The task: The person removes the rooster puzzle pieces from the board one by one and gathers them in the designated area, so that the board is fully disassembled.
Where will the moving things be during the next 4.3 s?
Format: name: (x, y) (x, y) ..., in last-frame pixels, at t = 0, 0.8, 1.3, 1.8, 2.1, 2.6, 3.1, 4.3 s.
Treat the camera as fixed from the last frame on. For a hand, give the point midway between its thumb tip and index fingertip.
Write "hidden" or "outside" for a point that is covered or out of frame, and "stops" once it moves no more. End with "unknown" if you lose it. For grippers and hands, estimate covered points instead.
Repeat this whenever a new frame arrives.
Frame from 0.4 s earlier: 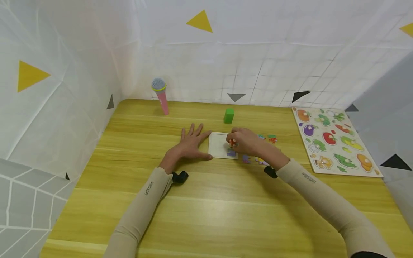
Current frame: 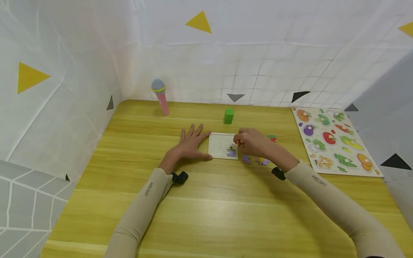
red and orange jigsaw piece: (239, 143) (251, 145) (261, 146) (270, 146) (273, 147) (274, 148) (273, 147) hidden
right hand: (242, 146) (253, 148) (264, 150) (273, 150) (275, 151) (276, 152) (274, 150) (247, 149)

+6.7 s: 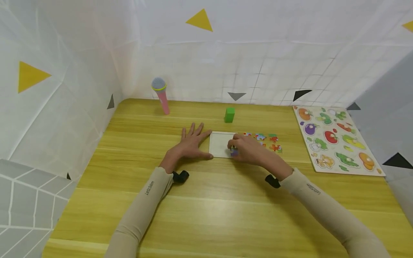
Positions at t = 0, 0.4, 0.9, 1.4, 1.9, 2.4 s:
purple and green jigsaw piece: (234, 151) (239, 154) (246, 154) (258, 154) (268, 156) hidden
right hand: (235, 154) (240, 156) (248, 157) (259, 157) (268, 159) unknown

